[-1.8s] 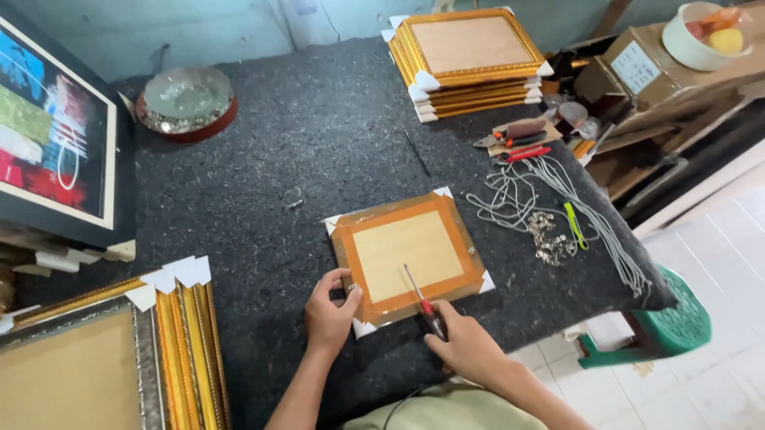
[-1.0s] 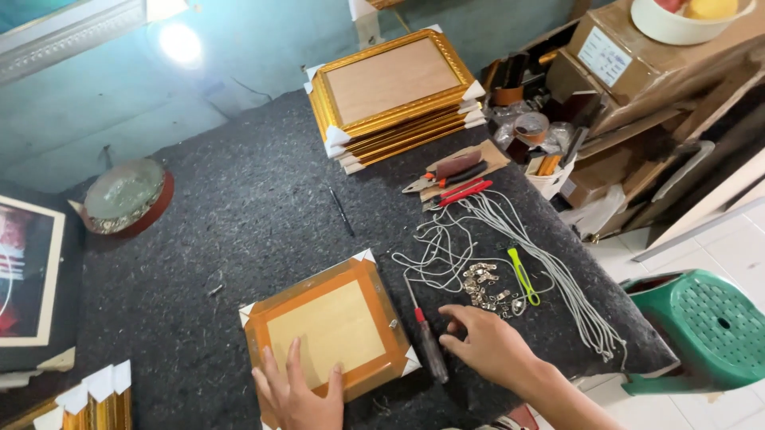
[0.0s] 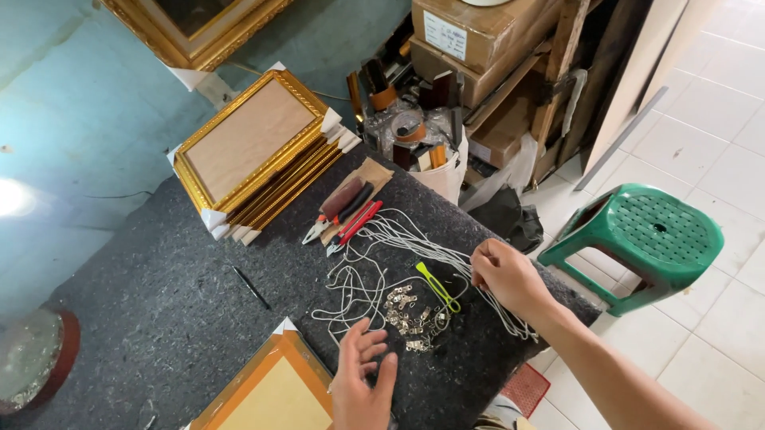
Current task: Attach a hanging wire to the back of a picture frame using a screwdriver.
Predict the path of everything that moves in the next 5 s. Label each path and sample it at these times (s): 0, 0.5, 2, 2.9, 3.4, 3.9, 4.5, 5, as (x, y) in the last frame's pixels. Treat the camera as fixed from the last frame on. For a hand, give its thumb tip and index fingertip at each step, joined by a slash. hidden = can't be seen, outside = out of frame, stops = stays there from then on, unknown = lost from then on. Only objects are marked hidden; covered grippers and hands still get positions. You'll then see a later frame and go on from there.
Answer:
white hanging cord: (480, 272) (431, 284) outside outside outside outside outside outside
left hand: (390, 348)/(368, 321) (357, 270)/(372, 273) outside outside outside outside outside outside
right hand: (475, 256)/(477, 274) (452, 280)/(437, 280) (313, 330)/(300, 326) outside outside outside outside outside

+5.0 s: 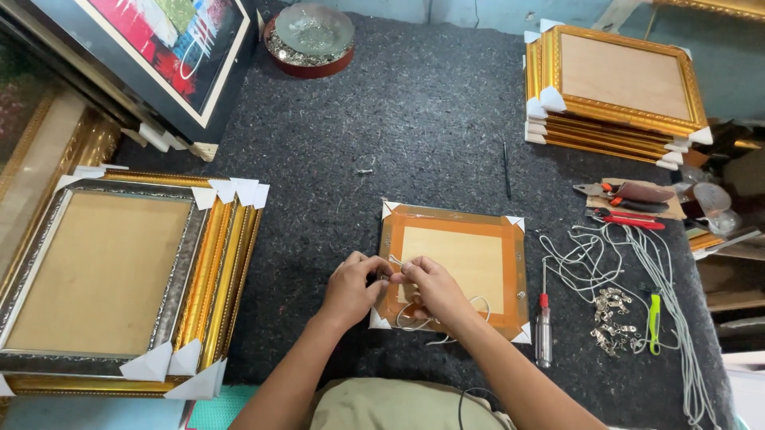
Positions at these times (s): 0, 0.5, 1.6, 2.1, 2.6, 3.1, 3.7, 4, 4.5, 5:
left hand: (386, 286)/(390, 275) (384, 285)/(387, 277) (383, 285)/(385, 276) (382, 286)/(384, 274) (382, 282)/(380, 281) (376, 279)/(372, 279) (376, 280)/(374, 280) (380, 286)/(378, 272) (388, 280)/(387, 278) (382, 275)/(382, 272)
right hand: (402, 266)/(400, 273) (400, 271)/(400, 278) (396, 286)/(396, 281) (390, 283)/(392, 279) (395, 288)/(395, 260) (390, 284)/(390, 276) (390, 285)/(393, 279) (393, 278)/(394, 278) (389, 279)/(391, 280) (395, 283)/(394, 278)

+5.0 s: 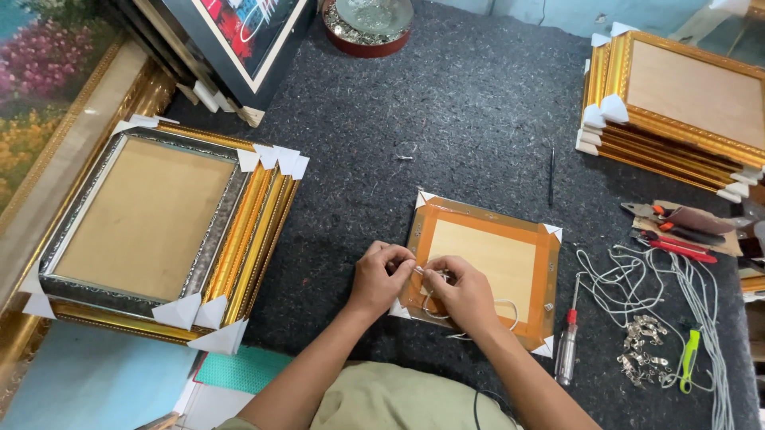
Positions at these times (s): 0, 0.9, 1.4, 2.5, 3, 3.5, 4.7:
left hand: (412, 263)/(412, 260) (409, 276)/(407, 266) (409, 277)/(408, 270) (416, 269)/(419, 266) (414, 273)/(411, 271) (407, 282)/(402, 263) (407, 280)/(406, 272)

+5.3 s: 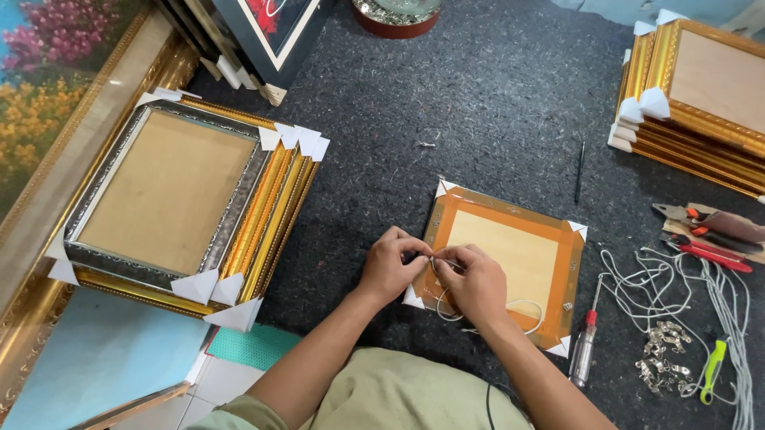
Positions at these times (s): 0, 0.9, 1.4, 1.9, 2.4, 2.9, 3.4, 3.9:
left hand: (426, 259)/(428, 252) (433, 265)/(433, 253) (430, 256)/(427, 263) (430, 267)/(428, 260) (439, 271)/(432, 250) (429, 267)/(423, 262) stops

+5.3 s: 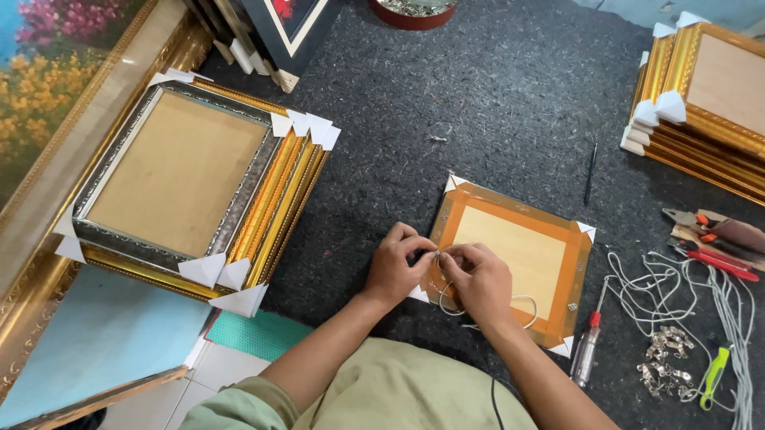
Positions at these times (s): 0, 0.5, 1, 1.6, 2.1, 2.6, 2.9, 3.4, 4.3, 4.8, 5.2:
white hanging cord: (460, 309) (462, 304) (473, 286) (473, 281) (473, 278) (477, 277) (487, 270) (467, 256) (598, 272) (628, 324) (634, 317)
left hand: (432, 256)/(435, 249) (422, 247)/(422, 247) (427, 254)/(424, 246) (405, 249)/(402, 243) (407, 247)/(406, 220) (408, 240)/(405, 237) (418, 228)/(412, 234) (479, 241)/(468, 239) (456, 264)/(459, 222) (457, 263)/(460, 224) (454, 255)/(469, 236)
right hand: (439, 258)/(442, 255) (446, 258)/(444, 253) (491, 259)/(487, 248) (511, 272)/(509, 263) (511, 278)/(514, 269) (512, 298)/(514, 303) (543, 263)/(534, 278) (463, 259)/(456, 229) (737, 254)/(691, 257) outside outside/(755, 342)

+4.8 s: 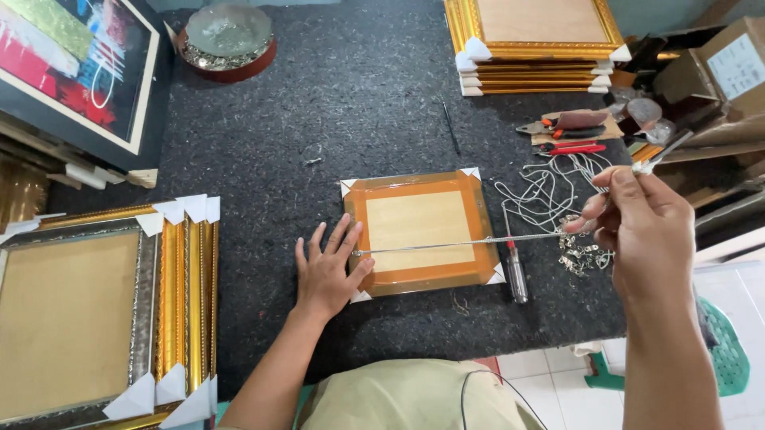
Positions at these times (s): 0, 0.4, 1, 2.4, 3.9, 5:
white hanging cord: (502, 239) (507, 230) (480, 280) (474, 280) (466, 279) (465, 278)
left hand: (370, 259)/(359, 225) (367, 254)/(373, 230) (515, 240)/(513, 233) (494, 238)/(493, 235) (490, 237)/(491, 235) (492, 229)/(486, 231)
right hand: (622, 172)/(594, 184) (617, 204)/(588, 204) (508, 255)/(517, 245) (508, 248)/(512, 255) (495, 250)/(499, 251) (495, 246)/(500, 243)

